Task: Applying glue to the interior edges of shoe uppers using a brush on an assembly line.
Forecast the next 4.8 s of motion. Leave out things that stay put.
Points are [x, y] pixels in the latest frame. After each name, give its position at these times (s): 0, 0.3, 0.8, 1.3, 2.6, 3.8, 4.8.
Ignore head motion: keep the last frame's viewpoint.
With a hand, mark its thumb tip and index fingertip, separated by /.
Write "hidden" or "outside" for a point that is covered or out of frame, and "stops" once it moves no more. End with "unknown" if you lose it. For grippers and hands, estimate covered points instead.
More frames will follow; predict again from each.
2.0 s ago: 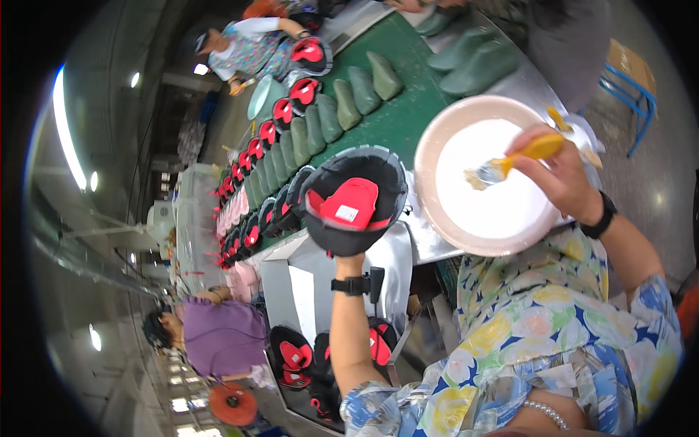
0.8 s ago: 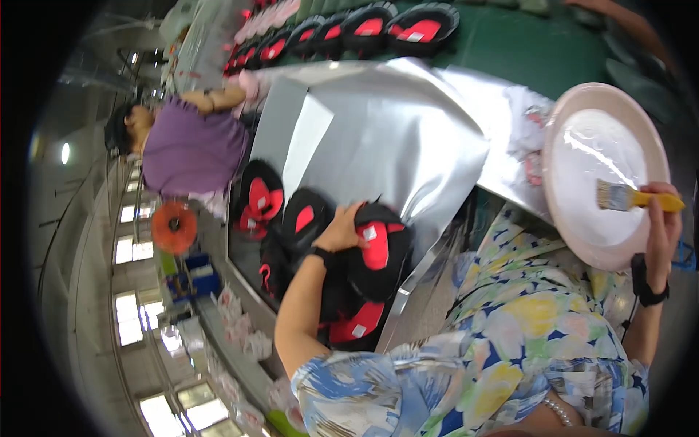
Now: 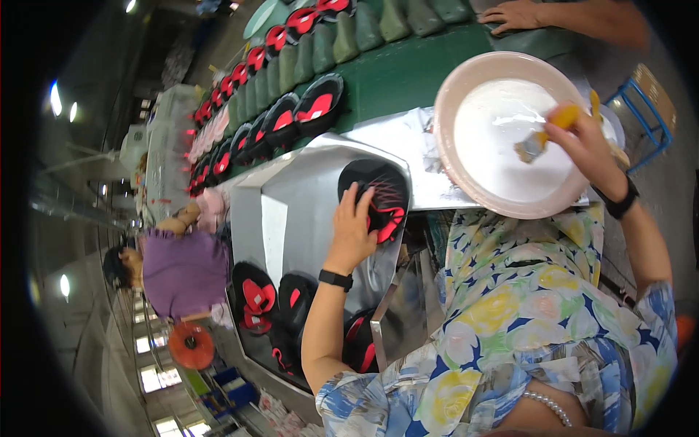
yellow-handled glue brush: [546, 134] [488, 160] [529, 77] [536, 87] [515, 138] [550, 131] [574, 127]
black shoe upper with red lining: [374, 199] [359, 196] [419, 163] [418, 105] [455, 208] [416, 146] [335, 96]
left hand: [370, 228]/[370, 191] [349, 200]/[355, 174] [370, 125]/[371, 100] [380, 107]/[371, 87] [391, 145]/[387, 130] [374, 146]/[371, 135] [324, 118]/[314, 116]
right hand: [548, 126]/[546, 120] [492, 179]/[492, 168] [530, 88]/[529, 78] [537, 76]/[544, 85] [508, 154]/[509, 138] [546, 139]/[546, 123] [586, 119]/[583, 114]

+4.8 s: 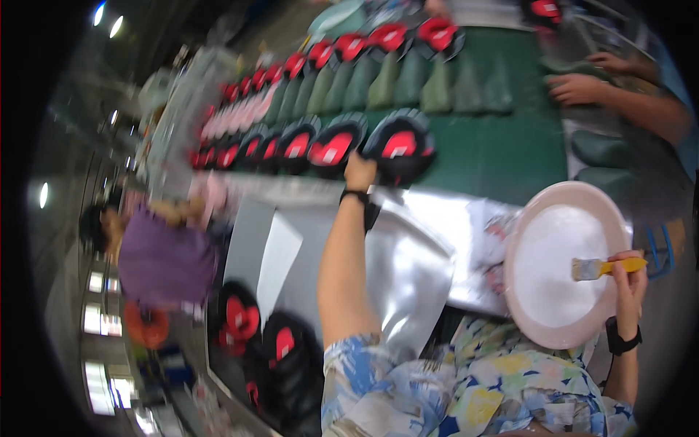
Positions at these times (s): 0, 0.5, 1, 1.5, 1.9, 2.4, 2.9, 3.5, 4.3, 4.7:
yellow-handled glue brush: [607, 268] [591, 264] [593, 291] [584, 297] [570, 267] [536, 261] [561, 253] [611, 248] [593, 270] [576, 331]
black shoe upper with red lining: [286, 341] [282, 342] [283, 332] [366, 252] [379, 264] [382, 272] [367, 259] [502, 245] [492, 212] [494, 335]
left hand: [372, 161]/[360, 152] [299, 341]/[288, 336] [276, 326]/[260, 298] [349, 272]/[344, 258] [382, 271]/[371, 241] [379, 271]/[369, 260] [314, 238]/[311, 205] [478, 234]/[477, 200] [473, 196]/[464, 162] [494, 250]/[493, 217]
right hand: [619, 265]/[618, 260] [607, 259]/[603, 252] [602, 290]/[602, 283] [591, 297]/[592, 288] [574, 265]/[573, 258] [529, 281]/[533, 265] [557, 268]/[559, 258] [607, 249]/[613, 249] [597, 270]/[591, 260] [564, 347]/[577, 337]

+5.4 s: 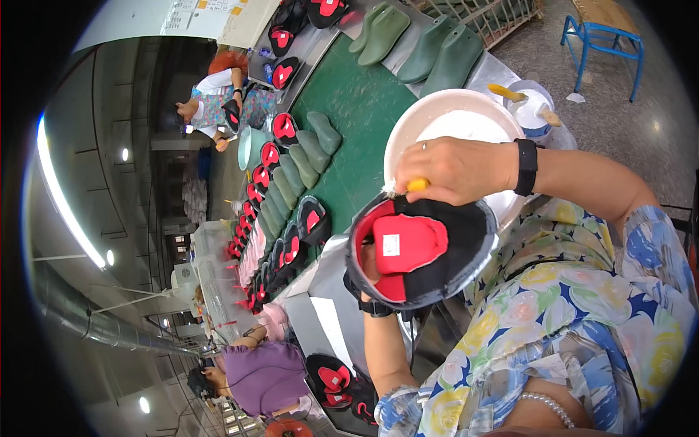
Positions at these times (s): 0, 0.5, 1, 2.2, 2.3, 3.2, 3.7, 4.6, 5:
yellow-handled glue brush: [408, 187] [440, 167] [436, 155] [428, 188] [435, 213] [423, 144] [445, 162] [433, 175] [430, 151]
black shoe upper with red lining: [422, 247] [383, 231] [347, 226] [312, 213] stops
black shoe upper with red lining: hidden hidden [379, 278] [365, 282] [354, 287] [372, 222] [370, 227] [361, 197] [392, 229]
left hand: [371, 239]/[365, 218] [355, 235]/[346, 219] [324, 238]/[317, 230] [373, 279]/[361, 269] [354, 290]/[345, 282] [349, 223]/[347, 214] [343, 222]/[328, 202] [329, 214]/[308, 206] [359, 209]/[351, 190]
right hand: [419, 203]/[415, 191] [440, 179]/[436, 165] [438, 160]/[438, 150] [422, 191]/[431, 184] [438, 225]/[439, 212] [416, 158]/[430, 141] [459, 176]/[456, 164] [424, 164]/[435, 167] [429, 155]/[427, 142]

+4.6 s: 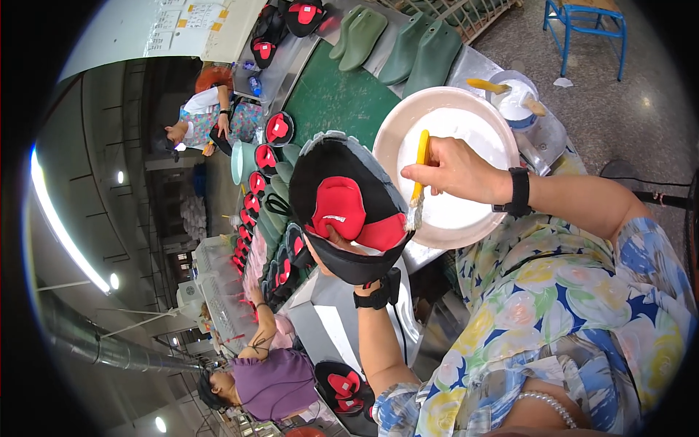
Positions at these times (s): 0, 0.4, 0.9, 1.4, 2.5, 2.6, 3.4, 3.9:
yellow-handled glue brush: [418, 180] [411, 159] [378, 198] [388, 172] [426, 166] [436, 152] [454, 146] [453, 174]
black shoe upper with red lining: [349, 208] [382, 237] [415, 260] [407, 252] [339, 239] [335, 238] [307, 236] [307, 236]
stack of black and red shoe uppers: hidden hidden hidden hidden hidden hidden [406, 400] [392, 377]
left hand: [321, 226]/[300, 220] [349, 219]/[341, 201] [393, 235]/[387, 214] [389, 239]/[386, 222] [325, 254]/[308, 247] [325, 254]/[312, 248] [341, 340]/[330, 337] [377, 396]/[391, 386]
right hand: [407, 170]/[420, 172] [409, 163]/[407, 150] [383, 214]/[382, 197] [388, 192]/[390, 175] [426, 168]/[424, 157] [437, 155]/[435, 145] [445, 130]/[445, 124] [443, 159]/[439, 156]

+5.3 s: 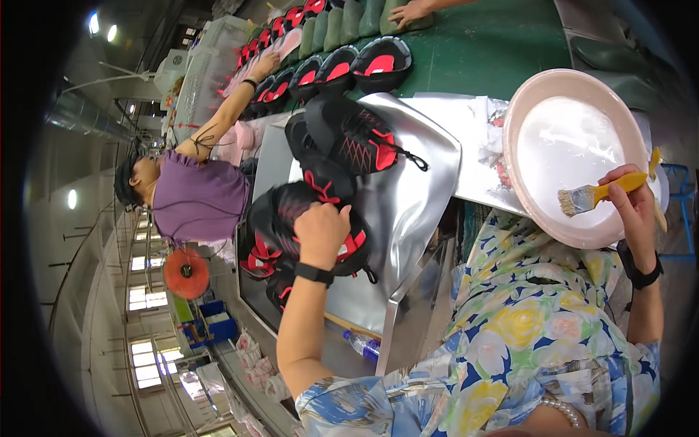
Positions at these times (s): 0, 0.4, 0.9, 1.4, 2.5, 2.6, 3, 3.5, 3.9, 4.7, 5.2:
yellow-handled glue brush: [601, 192] [612, 204] [607, 201] [603, 163] [591, 141] [607, 129] [622, 106] [603, 127] [603, 144] [599, 136] [613, 133]
black shoe upper with red lining: [352, 133] [346, 140] [407, 158] [452, 158] [397, 131] [417, 132] [502, 115] [488, 87] [512, 81] [506, 180] [513, 175]
black shoe upper with red lining: [306, 137] [304, 137] [330, 143] stops
stack of black and red shoe uppers: [309, 227] [345, 225] stops
left hand: [346, 217]/[325, 214] [393, 145]/[401, 137] [380, 141]/[363, 115] [450, 180]/[459, 149] [375, 108]/[372, 86] [400, 103]/[396, 82] [487, 80]/[487, 76] [453, 74]/[441, 64] [491, 73]/[470, 34] [499, 132]/[497, 130] [496, 122]/[498, 129]
right hand: [612, 186]/[611, 177] [623, 203]/[624, 192] [615, 198]/[615, 190] [601, 157]/[602, 157] [584, 157]/[586, 145] [602, 132]/[605, 122] [616, 107]/[624, 107] [609, 116]/[604, 129] [610, 136]/[603, 139] [595, 146]/[599, 139] [605, 143]/[614, 133]

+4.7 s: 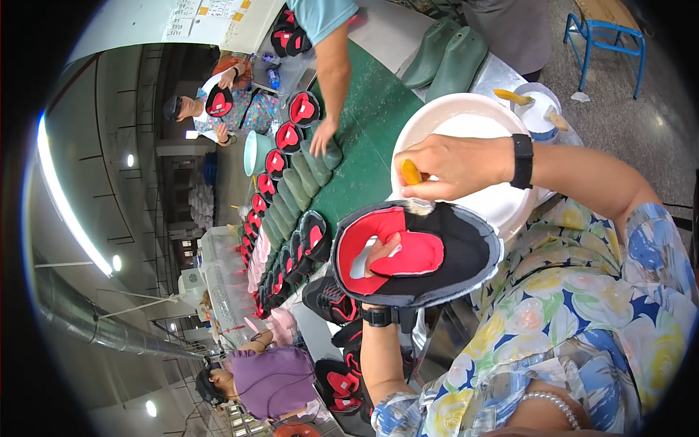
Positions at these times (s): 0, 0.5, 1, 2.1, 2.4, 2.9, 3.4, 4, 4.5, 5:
yellow-handled glue brush: [413, 186] [409, 179] [415, 258] [484, 151] [451, 173] [461, 187] [417, 137] [435, 177] [432, 181] [400, 217]
black shoe upper with red lining: [416, 253] [406, 254] [370, 239] [319, 217] stops
black shoe upper with red lining: [331, 299] [331, 299] [331, 299] [336, 300] [335, 298] [341, 266] [381, 227] [374, 206] [366, 200] [427, 276]
left hand: [390, 230]/[392, 225] [375, 233]/[383, 232] [337, 247]/[346, 243] [335, 287]/[321, 275] [333, 305]/[324, 293] [335, 289]/[324, 276] [358, 235]/[359, 218] [356, 230]/[338, 223] [367, 226]/[340, 218] [414, 264]/[408, 248]
right hand: [413, 198]/[417, 185] [409, 194]/[411, 177] [418, 267]/[415, 250] [482, 144]/[481, 139] [451, 173]/[456, 167] [470, 201]/[466, 190] [410, 149]/[418, 135] [425, 173]/[441, 168] [419, 176]/[434, 175] [409, 236]/[400, 221]

